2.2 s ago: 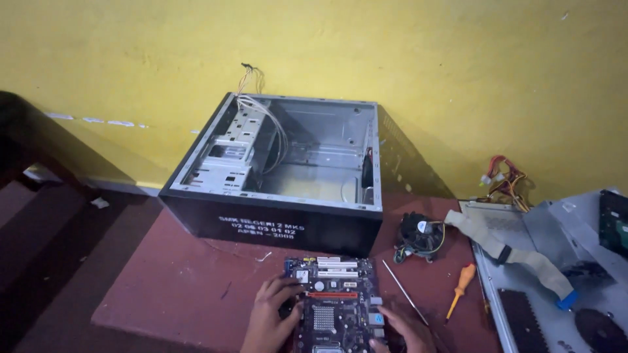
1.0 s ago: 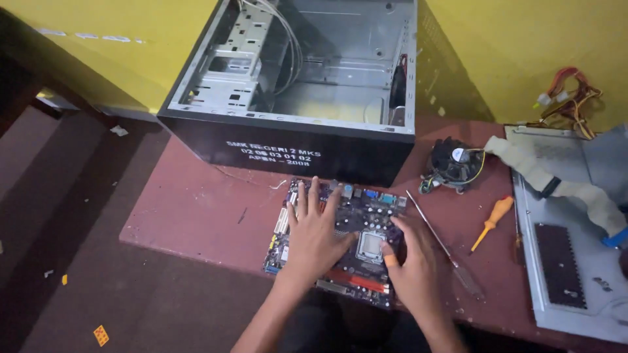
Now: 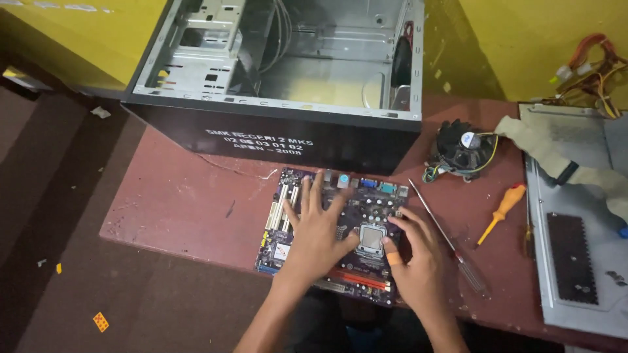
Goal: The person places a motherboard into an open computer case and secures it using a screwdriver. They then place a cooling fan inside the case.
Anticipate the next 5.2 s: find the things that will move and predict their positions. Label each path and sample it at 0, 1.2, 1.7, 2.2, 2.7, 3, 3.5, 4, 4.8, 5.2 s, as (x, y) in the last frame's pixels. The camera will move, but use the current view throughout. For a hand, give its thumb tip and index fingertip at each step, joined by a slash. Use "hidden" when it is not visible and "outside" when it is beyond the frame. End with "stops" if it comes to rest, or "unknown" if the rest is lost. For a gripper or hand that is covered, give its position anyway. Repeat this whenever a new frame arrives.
left hand: (356, 233)/(350, 186) (358, 278)/(352, 276) stops
right hand: (386, 237)/(389, 218) (394, 236)/(388, 233) (380, 252)/(381, 232) (379, 255)/(384, 233) (379, 256)/(382, 232) (379, 256)/(382, 232) (378, 255)/(380, 232) (379, 253)/(380, 233) stops

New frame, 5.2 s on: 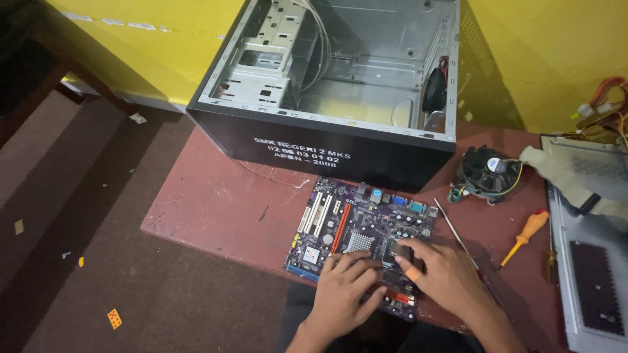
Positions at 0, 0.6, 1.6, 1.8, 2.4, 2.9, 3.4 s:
square CPU chip: (401, 250) (401, 251) (402, 246) (402, 245) (423, 271) (564, 348) outside
left hand: (386, 286)/(375, 283) (386, 286)/(375, 281) (387, 285)/(378, 280) (387, 285)/(378, 279) (383, 281)/(382, 279) (392, 242)/(391, 244) (392, 246)/(387, 247)
right hand: (401, 260)/(400, 245) (400, 262)/(401, 243) (407, 253)/(401, 243) (407, 251)/(402, 243) (434, 262)/(421, 269) (580, 338)/(549, 326) outside

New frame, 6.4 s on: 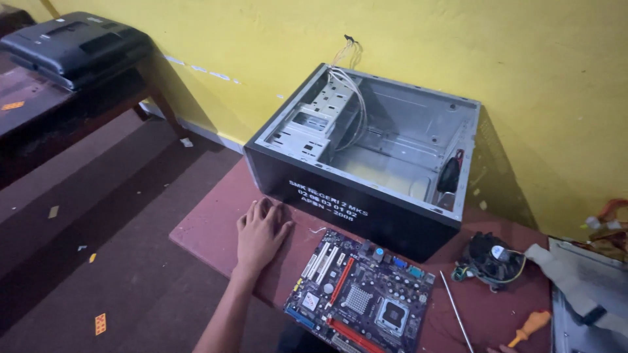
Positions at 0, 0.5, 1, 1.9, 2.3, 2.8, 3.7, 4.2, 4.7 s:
left hand: (291, 223)/(281, 206) (294, 221)/(285, 203) (295, 221)/(286, 203) (293, 220)/(284, 203) (258, 193)/(256, 192) (243, 188)/(228, 178) stops

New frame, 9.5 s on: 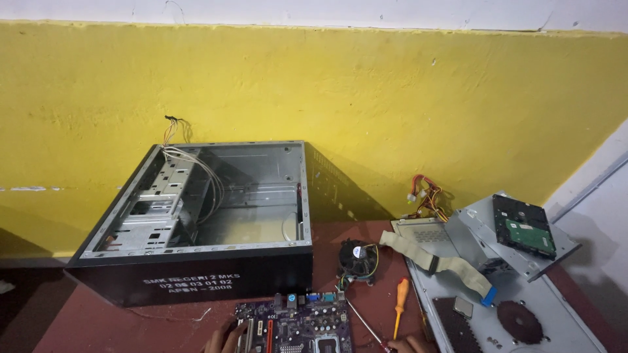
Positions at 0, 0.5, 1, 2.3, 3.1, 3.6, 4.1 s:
purple motherboard: (292, 329) (294, 329) (308, 338) outside outside stops
long screwdriver with clear handle: hidden hidden hidden (416, 348) (390, 344) stops
left hand: (259, 343)/(248, 321) (261, 343)/(250, 320) (271, 350)/(259, 322) outside outside outside/(287, 352) outside

